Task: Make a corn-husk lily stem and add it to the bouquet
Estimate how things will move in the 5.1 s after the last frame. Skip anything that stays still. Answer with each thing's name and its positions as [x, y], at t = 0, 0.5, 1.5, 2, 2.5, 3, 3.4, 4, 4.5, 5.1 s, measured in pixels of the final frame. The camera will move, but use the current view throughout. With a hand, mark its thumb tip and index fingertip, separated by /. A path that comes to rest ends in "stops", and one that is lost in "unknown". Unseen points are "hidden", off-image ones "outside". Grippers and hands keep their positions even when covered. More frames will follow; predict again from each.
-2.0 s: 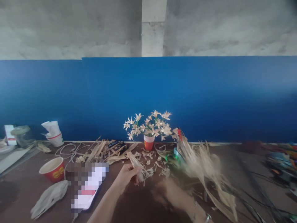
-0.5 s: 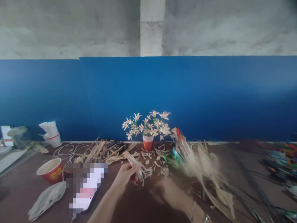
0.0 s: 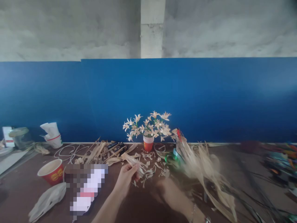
pale corn husk piece: [133, 163] [133, 163] [134, 165] [134, 165] [132, 164] [141, 168] [140, 167] [144, 170] [132, 162] [133, 163]
dark-handled scissors: hidden hidden hidden hidden hidden [162, 174] [160, 174] [163, 174] [156, 188] [154, 196]
left hand: [140, 165]/[140, 169] [140, 164]/[140, 169] [141, 165]/[139, 170] [140, 166]/[139, 168] [137, 164]/[136, 164] [148, 171]/[147, 178] [149, 170]/[147, 177] [153, 174]/[151, 176] [136, 161]/[135, 168] [137, 163]/[135, 167]
right hand: [158, 196]/[158, 202] [155, 194]/[154, 198] [156, 192]/[154, 197] [156, 193]/[154, 198] [155, 189]/[154, 189] [156, 175]/[156, 173] [151, 177]/[153, 173] [157, 170]/[157, 172] [149, 195]/[147, 195] [149, 200]/[150, 203]

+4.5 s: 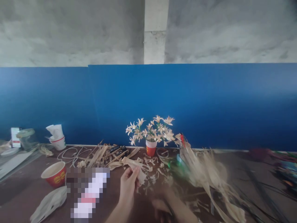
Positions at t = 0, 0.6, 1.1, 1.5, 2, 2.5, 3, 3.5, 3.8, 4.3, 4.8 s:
pale corn husk piece: [135, 167] [136, 169] [133, 166] [140, 171] [139, 171] [139, 170] [140, 170] [141, 171] [142, 172] [142, 172] [140, 169]
dark-handled scissors: [159, 196] [157, 205] [157, 198] [157, 196] [157, 195] [157, 195] [159, 197] [160, 198] hidden hidden hidden
left hand: [139, 167]/[138, 174] [140, 168]/[138, 172] [137, 166]/[135, 169] [143, 170]/[143, 175] [143, 170]/[142, 176] [142, 169]/[141, 177] [143, 169]/[142, 176] [144, 171]/[143, 178] [144, 172]/[144, 180] [145, 172]/[143, 179] [142, 169]/[141, 177]
right hand: [152, 204]/[149, 204] [152, 209]/[152, 213] [151, 206]/[151, 208] [150, 203]/[148, 202] [150, 200]/[150, 204] [150, 202]/[150, 205] [154, 207]/[154, 210] [157, 211]/[155, 213] [158, 213]/[157, 216] stops

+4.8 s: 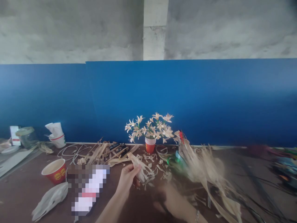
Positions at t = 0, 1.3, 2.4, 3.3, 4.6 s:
pale corn husk piece: [139, 165] [137, 163] [136, 163] [141, 165] [134, 171]
dark-handled scissors: hidden hidden hidden [160, 194] [172, 178]
left hand: [141, 165]/[140, 173] [140, 165]/[140, 170] [140, 165]/[140, 171] [142, 166]/[140, 175] [132, 170]/[128, 175]
right hand: [158, 207]/[155, 208] [156, 198]/[157, 205] [155, 196]/[153, 202] [156, 199]/[157, 205] [170, 184]/[170, 182]

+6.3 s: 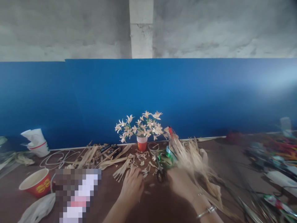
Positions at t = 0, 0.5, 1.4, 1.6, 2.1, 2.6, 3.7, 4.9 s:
thin wooden stick: hidden [155, 168] [153, 179] [154, 179] [154, 179] [153, 168] [147, 176] [151, 168]
small corn husk petal: hidden hidden [146, 178] [145, 174] [146, 175] [147, 171] [140, 173] [138, 181]
left hand: [140, 180]/[144, 182] [141, 176]/[144, 178] [147, 178]/[148, 179] [145, 176]/[147, 176] [151, 182]/[149, 174] [148, 176]/[148, 179] [143, 174]/[142, 180] [137, 182]/[140, 183]
right hand: [175, 181]/[171, 182] [159, 172]/[154, 165] [153, 180]/[151, 184] [153, 180]/[148, 174] [152, 179]/[150, 182] [153, 175]/[151, 168] [151, 185]/[142, 171] [159, 176]/[150, 163]

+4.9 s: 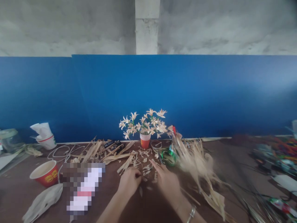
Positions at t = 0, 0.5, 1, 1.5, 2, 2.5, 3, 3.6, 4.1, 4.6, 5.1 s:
thin wooden stick: [154, 165] [154, 165] [154, 162] [151, 172] [152, 173] [152, 172] [150, 173] [150, 172] [149, 170] [148, 170] [155, 161]
small corn husk petal: hidden hidden [141, 166] [147, 170] [148, 169] [148, 169] [146, 171] [145, 169] [146, 168] [144, 168] [140, 165]
left hand: [140, 178]/[142, 178] [128, 180]/[135, 177] [139, 169]/[140, 165] [148, 173]/[146, 174] [148, 171]/[148, 176] [147, 171]/[147, 175] [147, 170]/[146, 176] [147, 168]/[146, 175] [147, 168]/[147, 173] [147, 169]/[145, 176] [142, 166]/[141, 170]
right hand: [162, 173]/[153, 160] [162, 173]/[153, 161] [158, 172]/[154, 159] [150, 174]/[145, 169] [153, 175]/[147, 170] [152, 175]/[148, 171] [148, 177]/[144, 171] [156, 180]/[147, 165] [150, 175]/[145, 167] [157, 177]/[148, 164] [162, 169]/[156, 159]

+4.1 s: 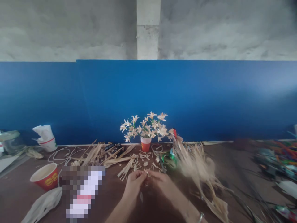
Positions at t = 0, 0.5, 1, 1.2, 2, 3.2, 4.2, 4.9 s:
thin wooden stick: [150, 174] [149, 174] [156, 165] [156, 166] [154, 176] [141, 174] [149, 167] [145, 170]
small corn husk petal: [146, 172] [145, 173] [140, 169] [140, 169] hidden hidden hidden hidden
left hand: [148, 172]/[147, 178] [147, 173]/[145, 180] [142, 169]/[141, 174] [138, 171]/[138, 173] [135, 177]/[137, 177] [142, 185]/[145, 186] [139, 176]/[142, 177] [139, 174]/[141, 170]
right hand: [150, 179]/[145, 171] [157, 182]/[148, 168] [162, 173]/[156, 163] [162, 174]/[156, 166] [158, 180]/[155, 181] [154, 182]/[143, 172] [159, 175]/[153, 171] [154, 177]/[152, 175]

